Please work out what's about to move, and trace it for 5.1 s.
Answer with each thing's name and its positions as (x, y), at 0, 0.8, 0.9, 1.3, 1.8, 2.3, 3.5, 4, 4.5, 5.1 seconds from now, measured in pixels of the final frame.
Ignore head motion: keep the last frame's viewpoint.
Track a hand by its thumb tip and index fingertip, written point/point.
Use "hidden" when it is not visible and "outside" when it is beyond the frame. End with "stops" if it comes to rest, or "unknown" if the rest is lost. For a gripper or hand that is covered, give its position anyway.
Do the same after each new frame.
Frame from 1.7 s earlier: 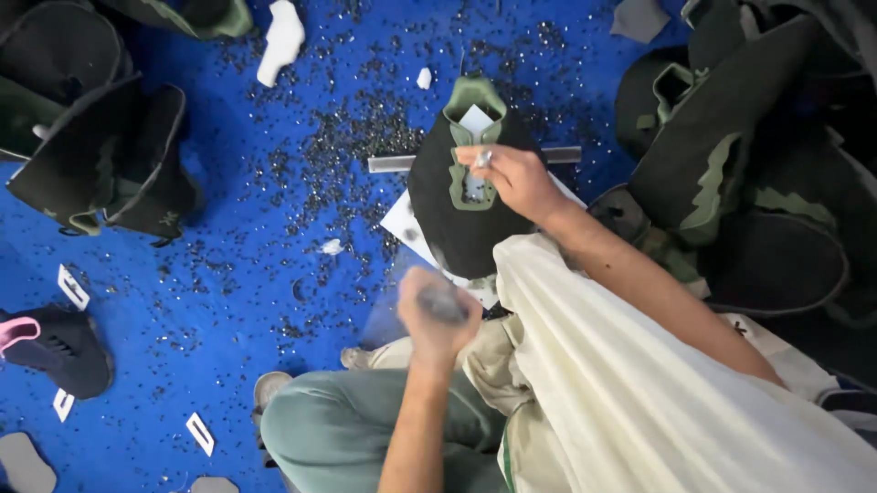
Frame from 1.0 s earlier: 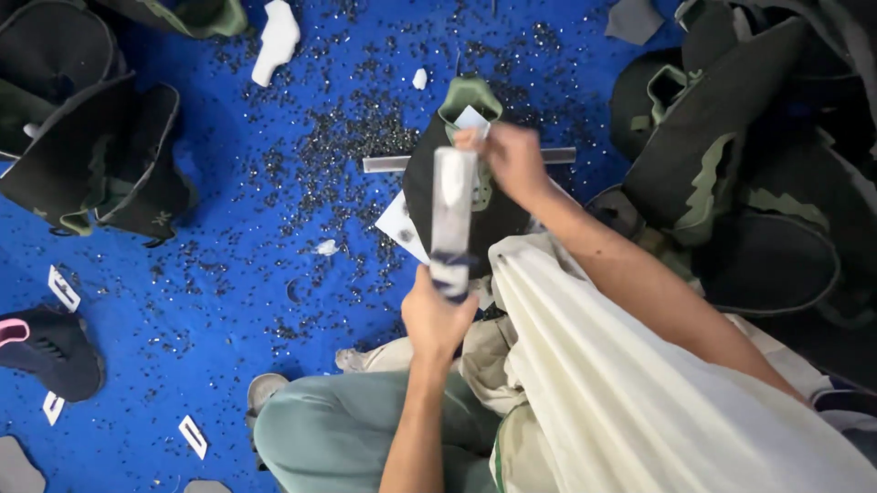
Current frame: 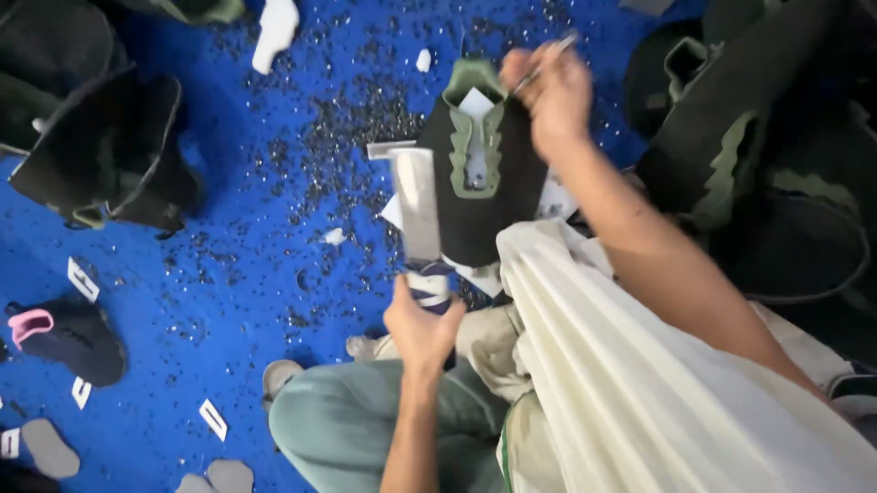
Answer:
small metal hole punch: (545, 63) (457, 167) (465, 138) (447, 183) (455, 147) (463, 107) (557, 95) outside hidden hidden
flat steel bar with cloth-wrapped handle: (421, 240) (431, 259) (409, 270) (415, 296) (388, 405) (351, 453) (408, 358) (492, 334) stops
black shoe upper with green trim: (477, 171) (477, 171) (477, 171) (477, 171) (477, 171) (477, 171) (477, 171) (469, 203) hidden hidden
black shoe upper with green trim: hidden hidden hidden hidden hidden hidden hidden hidden outside (444, 152)
left hand: (459, 298)/(430, 280) (456, 309)/(428, 294) (451, 325)/(423, 316) (446, 296)/(423, 289) (435, 337)/(400, 339) (447, 350)/(405, 357) (404, 351)/(358, 326) (435, 172)/(421, 135) (466, 223)/(452, 182) (391, 190)/(405, 135)
right hand: (549, 50)/(534, 63) (461, 181)/(442, 175) (459, 135)/(452, 142) (449, 183)/(432, 172) (451, 153)/(439, 149) (452, 111)/(449, 116) (547, 107)/(536, 95) (566, 3)/outside (547, 101)/(544, 104) (494, 152)/(478, 100)

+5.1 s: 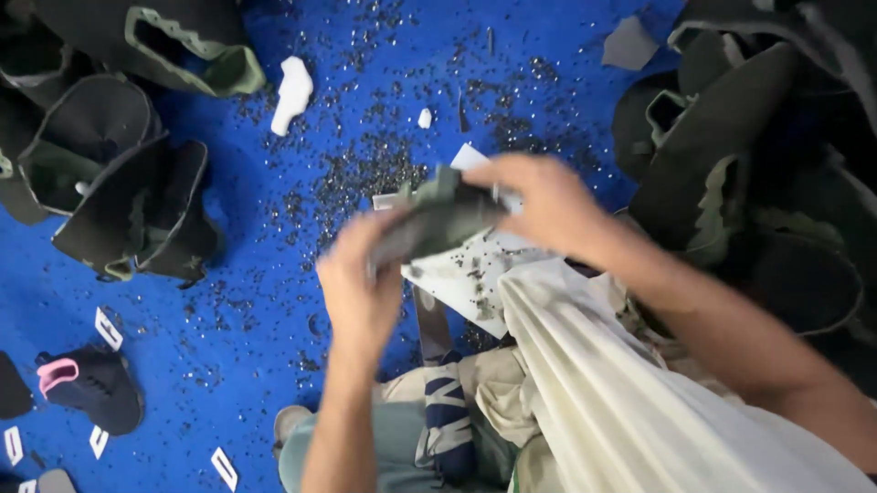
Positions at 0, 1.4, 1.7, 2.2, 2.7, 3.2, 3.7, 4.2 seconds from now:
small metal hole punch: hidden (475, 219) (475, 230) (494, 198) (484, 200) (474, 203) (477, 181) (482, 165)
flat steel bar with cloth-wrapped handle: (440, 377) (432, 393) (357, 462) (420, 334) (458, 309) (395, 461) (354, 492) (388, 328)
black shoe upper with green trim: (438, 219) (458, 242) stops
left hand: (391, 255)/(402, 209) (459, 430)/(414, 385) (432, 460)/(336, 381) (463, 386)/(436, 367) (476, 350)/(449, 338) (467, 398)/(413, 386) (437, 402)/(389, 412) (453, 370)/(417, 364)
right hand: (484, 217)/(467, 174) (472, 231)/(468, 234) (475, 235)/(458, 230) (483, 194)/(476, 199) (478, 239)/(461, 230) (469, 216)/(460, 213) (468, 182)/(464, 190) (476, 160)/(468, 167)

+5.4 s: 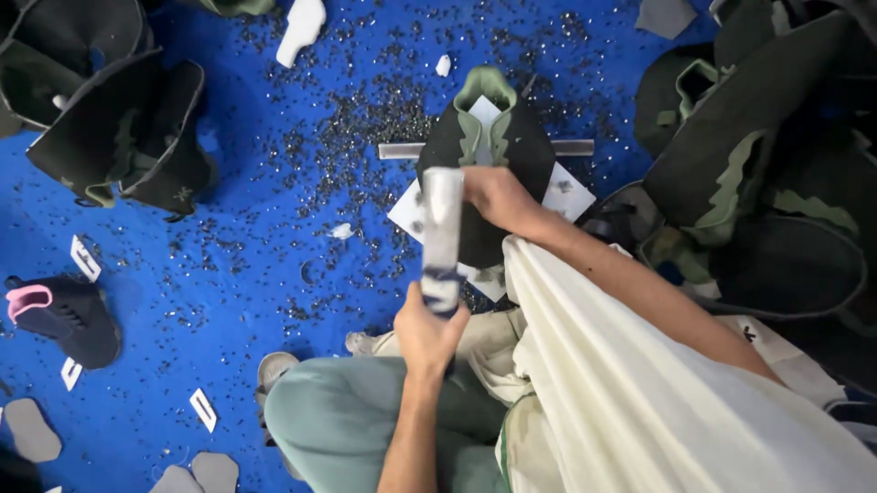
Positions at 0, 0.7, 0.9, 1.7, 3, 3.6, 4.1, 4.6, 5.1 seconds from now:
small metal hole punch: hidden (478, 118) (468, 133) (463, 136) (548, 100) outside (704, 41) (553, 155) (527, 164)
flat steel bar with cloth-wrapped handle: (441, 253) (400, 258) (351, 448) (438, 234) (422, 323) stops
black shoe upper with green trim: (484, 167) (484, 167) (484, 167) (484, 167) (479, 123) hidden hidden hidden hidden
black shoe upper with green trim: hidden hidden hidden hidden hidden hidden hidden (434, 222) (472, 173)
left hand: (461, 297)/(434, 290) (446, 302)/(419, 296) (447, 356)/(403, 356) (461, 278)/(431, 267) (457, 122)/(427, 121) (376, 237)/(314, 152) (424, 254)/(403, 221) (400, 246)/(389, 221) (430, 223)/(456, 197)
right hand: (456, 188)/(445, 180) (464, 130)/(461, 137) (459, 134)/(453, 136) (458, 134)/(449, 129) (532, 114)/(519, 97) outside (770, 22)/outside (516, 199)/(521, 119) (529, 160)/(505, 136)

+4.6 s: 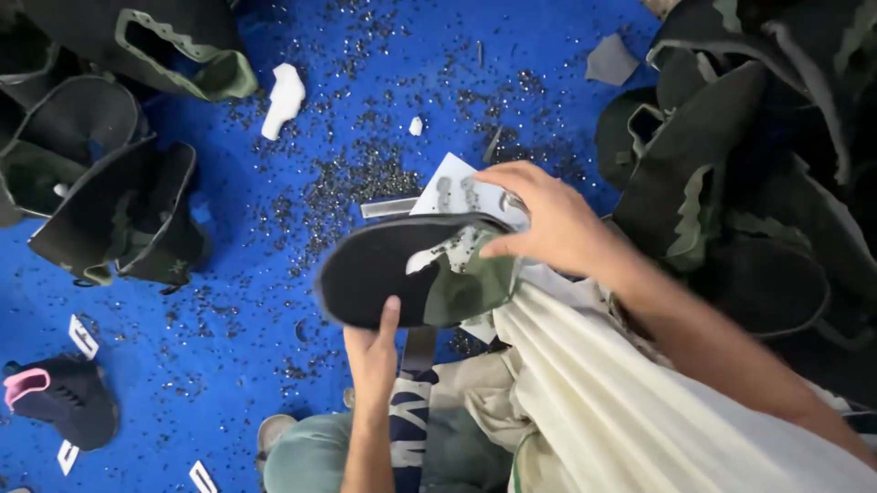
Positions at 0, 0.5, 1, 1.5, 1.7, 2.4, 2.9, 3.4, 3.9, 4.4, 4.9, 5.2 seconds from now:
small metal hole punch: (514, 201) (499, 208) (519, 216) (546, 182) (562, 186) (486, 201) (484, 215) (485, 218) (479, 184) (491, 188) (489, 170) (485, 156)
flat steel bar with cloth-wrapped handle: (414, 383) (414, 383) (414, 383) (414, 383) (414, 383) (428, 363) (420, 378) (414, 344) (353, 341) (442, 275) (448, 261) (366, 431)
black shoe upper with green trim: (418, 270) (451, 220) (456, 216) (473, 208) stops
long narrow metal strip: (452, 203) (452, 203) (452, 203) (454, 189) (462, 193) (474, 195) stops
left hand: (386, 296)/(374, 273) (415, 271)/(437, 244) (445, 277)/(439, 261) (426, 238)/(372, 193) (426, 242)/(401, 215) (454, 415)/(404, 359) (449, 426)/(407, 382) (464, 327)/(418, 310) (445, 379)/(405, 369) (473, 323)/(442, 307) (475, 309)/(447, 292) (444, 345)/(395, 341)
right hand: (486, 244)/(481, 172) (501, 205)/(476, 185) (521, 227)/(501, 207) (555, 190)/(541, 166) (565, 190)/(553, 175) (481, 212)/(479, 212) (480, 217)/(463, 207) (482, 221)/(466, 202) (474, 183)/(467, 188) (481, 183)/(481, 188) (486, 185)/(476, 182) (480, 161)/(472, 165)

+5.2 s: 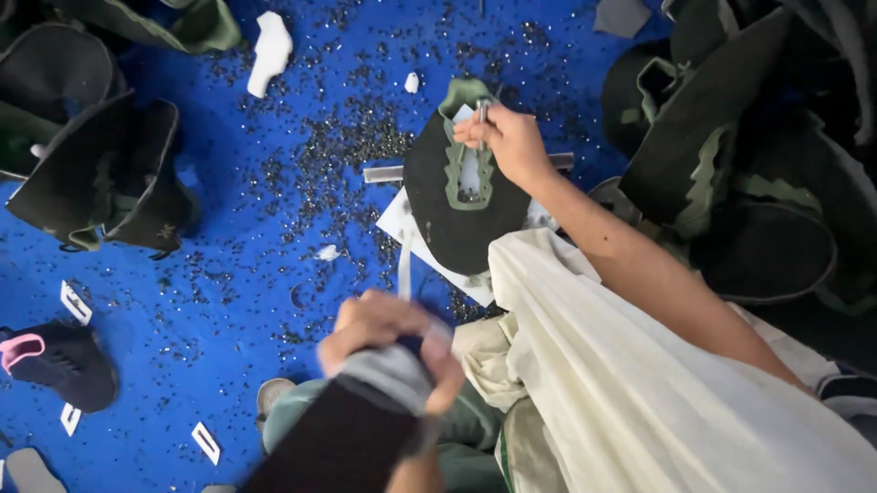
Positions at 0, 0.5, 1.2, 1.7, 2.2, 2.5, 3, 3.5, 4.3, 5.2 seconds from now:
small metal hole punch: (482, 118) (485, 94) (452, 150) (457, 138) (461, 128) (448, 166) (453, 124) (462, 96) (525, 107) (725, 160)
flat steel bar with cloth-wrapped handle: (356, 418) (340, 418) (291, 457) (379, 268) (377, 256) (422, 279) (398, 351) (356, 445) (408, 337) (408, 337)
black shoe upper with green trim: (699, 130) (699, 130) (699, 130) (699, 130) (699, 130) (699, 130) (699, 130) (699, 130) (699, 130) (709, 68)
left hand: (438, 328)/(386, 323) (451, 337)/(394, 332) (434, 402)/(368, 382) (442, 314)/(407, 311) (439, 300)/(405, 298) (456, 281)/(431, 276) (448, 256)/(416, 251) (450, 340)/(393, 332) (428, 175)/(394, 165) (426, 267)/(431, 247)
right hand: (477, 123)/(468, 127) (478, 91)/(472, 97) (442, 157)/(440, 160) (448, 140)/(440, 148) (453, 130)/(449, 136) (446, 158)/(435, 154) (450, 132)/(442, 131) (455, 103)/(450, 106) (522, 104)/(514, 102) (693, 155)/(699, 121)

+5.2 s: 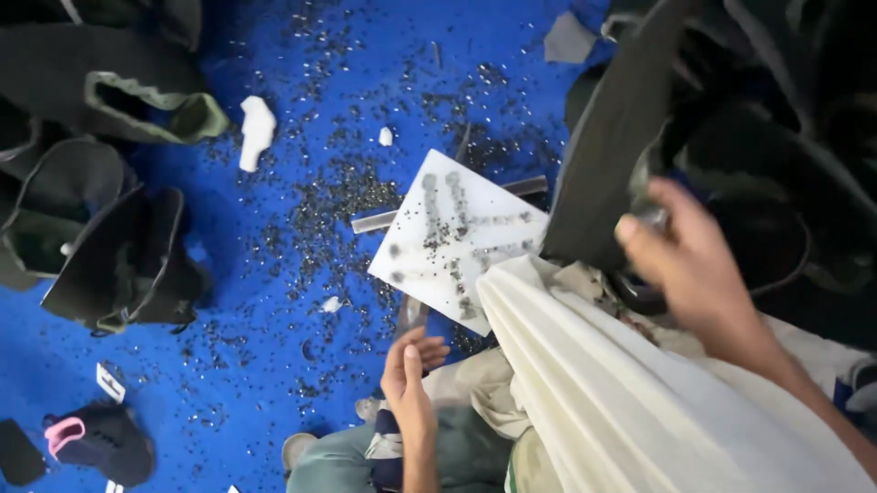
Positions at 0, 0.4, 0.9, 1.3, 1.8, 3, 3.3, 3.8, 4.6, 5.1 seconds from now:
small metal hole punch: (654, 218) (481, 278) (462, 108) (493, 279) hidden (444, 230) (440, 242) (448, 216) (441, 210) (438, 196)
flat steel bar with cloth-wrapped handle: (407, 336) (407, 336) (407, 336) (407, 336) (407, 336) (409, 423) outside (365, 359) (367, 481) outside
black shoe upper with green trim: (623, 144) (424, 329) (411, 142) (434, 251) (440, 244) (430, 250) stops
left hand: (410, 344)/(416, 325) (409, 332)/(357, 303) (381, 173)/(375, 153) (425, 321)/(447, 273) (418, 317)/(445, 280) (442, 467)/(404, 435) (387, 469)/(301, 426) (428, 397)/(396, 396) (426, 377)/(388, 383) (398, 405)/(354, 409)
right hand: (623, 218)/(626, 187) (484, 309)/(445, 289) (455, 125)/(432, 94) (497, 280)/(468, 252) (493, 265)/(468, 239) (446, 247)/(444, 247) (443, 250)/(424, 245) (442, 213)/(439, 222) (438, 221)/(429, 223) (431, 194)/(425, 199)

